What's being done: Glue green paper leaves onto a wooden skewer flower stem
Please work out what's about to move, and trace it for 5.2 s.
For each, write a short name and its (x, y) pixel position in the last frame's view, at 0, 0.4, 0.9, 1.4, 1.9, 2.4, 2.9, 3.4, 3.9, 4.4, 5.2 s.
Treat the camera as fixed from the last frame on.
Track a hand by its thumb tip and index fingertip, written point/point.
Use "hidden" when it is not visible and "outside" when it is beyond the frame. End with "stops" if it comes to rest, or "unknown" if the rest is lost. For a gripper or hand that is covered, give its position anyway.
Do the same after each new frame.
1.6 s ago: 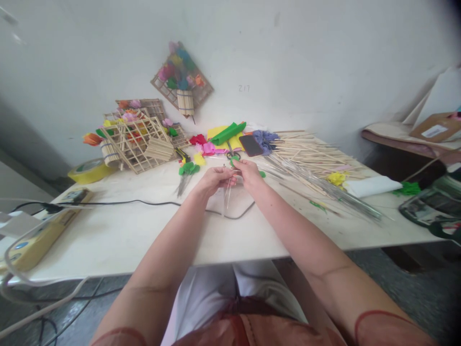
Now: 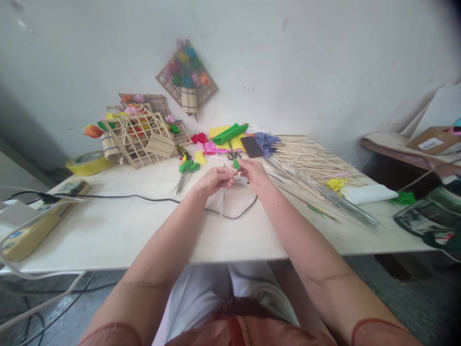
right hand: (236, 159)/(237, 163) (236, 162)/(238, 165) (240, 157)/(236, 165) (238, 161)/(236, 166) (238, 160)/(237, 165) (237, 160)/(239, 166) (234, 167)/(237, 170) (237, 164)/(239, 168) (237, 165)/(239, 169) (240, 163)/(242, 167) (245, 158)/(247, 165)

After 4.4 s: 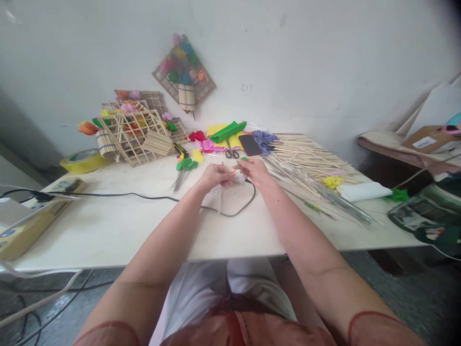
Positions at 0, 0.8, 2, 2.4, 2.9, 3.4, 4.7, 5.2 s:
left hand: (237, 175)/(233, 178) (231, 176)/(230, 177) (189, 162)/(188, 162) (210, 165)/(209, 165) (216, 167)/(216, 163) (217, 169)/(218, 165) (219, 169)/(220, 166) (224, 168)/(223, 167)
right hand: (237, 161)/(240, 165) (243, 156)/(244, 163) (254, 166)/(253, 165) (250, 169)/(247, 169) (264, 175)/(256, 171) (258, 176)/(254, 173) (258, 173)/(256, 172) (256, 164)/(253, 163)

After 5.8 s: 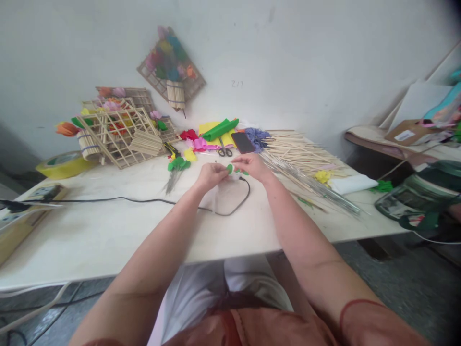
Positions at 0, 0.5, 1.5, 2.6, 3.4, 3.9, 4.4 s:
left hand: (231, 171)/(229, 176) (229, 168)/(225, 171) (229, 168)/(224, 170) (235, 182)/(233, 182) (234, 175)/(230, 178) stops
right hand: (235, 163)/(232, 162) (264, 166)/(263, 167) (262, 161)/(259, 162) (232, 163)/(235, 163) (229, 164)/(231, 164) stops

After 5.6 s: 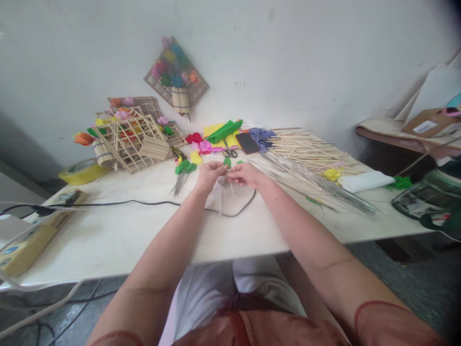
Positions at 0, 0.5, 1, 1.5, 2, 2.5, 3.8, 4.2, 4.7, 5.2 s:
green paper leaf: (227, 162) (219, 160) (220, 160) (220, 160) (222, 161) (233, 169) (233, 166) (228, 161) (206, 154) (210, 160)
white hot glue gun: (223, 181) (223, 181) (223, 181) (223, 181) (223, 181) (223, 181) (223, 181) (223, 181) (221, 179) (233, 162)
left hand: (230, 166)/(227, 167) (222, 164)/(221, 164) (222, 164)/(222, 163) (224, 165)/(223, 164) (225, 165)/(224, 166) (235, 172)/(235, 173) (236, 171)/(235, 172) (230, 168)/(229, 169) (208, 159)/(208, 159) (211, 164)/(211, 165)
right hand: (227, 176)/(230, 177) (228, 179)/(232, 178) (228, 182)/(232, 183) (227, 183)/(232, 183) (228, 171)/(232, 175) (231, 165)/(231, 167) (231, 158)/(234, 165) (236, 162)/(234, 164) (232, 182)/(228, 173) (234, 170)/(237, 168)

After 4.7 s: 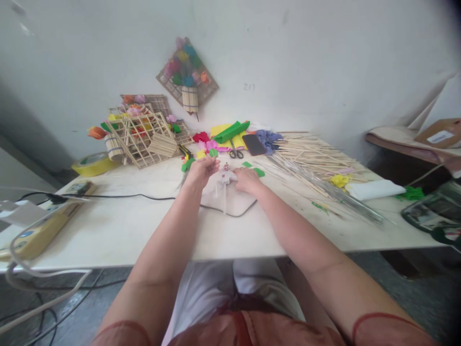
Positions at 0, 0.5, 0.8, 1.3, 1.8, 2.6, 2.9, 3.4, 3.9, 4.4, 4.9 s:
green paper leaf: (213, 153) (217, 159) (218, 160) (220, 160) (220, 161) (221, 161) (220, 161) (221, 161) (220, 161) (218, 159) (214, 152)
white hot glue gun: (228, 178) (242, 162) (246, 154) (242, 156) (241, 155) (242, 155) (240, 156) (242, 155) (241, 156) (247, 154) (231, 175)
left hand: (215, 158)/(215, 159) (218, 163)/(217, 164) (220, 165)/(220, 166) (220, 166)/(222, 165) (220, 167)/(222, 166) (221, 167)/(222, 167) (220, 167)/(222, 166) (222, 167)/(222, 167) (221, 166)/(221, 166) (219, 164)/(219, 164) (216, 158)/(215, 158)
right hand: (237, 183)/(234, 173) (240, 170)/(243, 169) (242, 162)/(244, 168) (239, 164)/(242, 171) (239, 164)/(245, 172) (239, 164)/(248, 173) (239, 165)/(248, 173) (239, 164)/(248, 171) (240, 165)/(248, 173) (242, 163)/(247, 168) (234, 179)/(234, 174)

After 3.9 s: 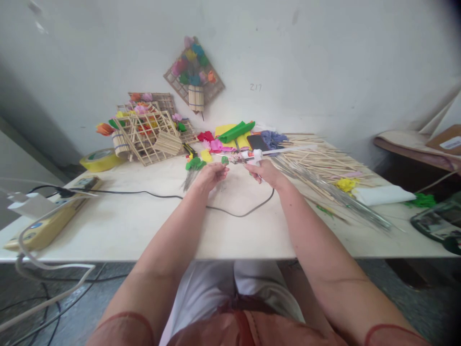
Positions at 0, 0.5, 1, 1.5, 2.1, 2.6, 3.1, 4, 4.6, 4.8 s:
green paper leaf: (225, 161) (223, 158) (219, 151) (228, 156) (230, 158) (230, 157) (246, 168) stops
thin skewer stem: hidden hidden hidden (225, 184) (226, 185) (227, 184) (235, 188) stops
white hot glue gun: (253, 156) (256, 154) (238, 175) (242, 179) stops
left hand: (225, 166)/(226, 166) (223, 164)/(224, 164) (221, 157)/(220, 158) (228, 162)/(228, 162) (231, 165)/(230, 165) (231, 164)/(231, 165) (245, 175)/(244, 175) stops
right hand: (245, 166)/(252, 173) (247, 163)/(252, 168) (238, 179)/(238, 174) (269, 167)/(267, 168) (277, 169)/(276, 170) (266, 160)/(265, 161) (244, 164)/(248, 164) stops

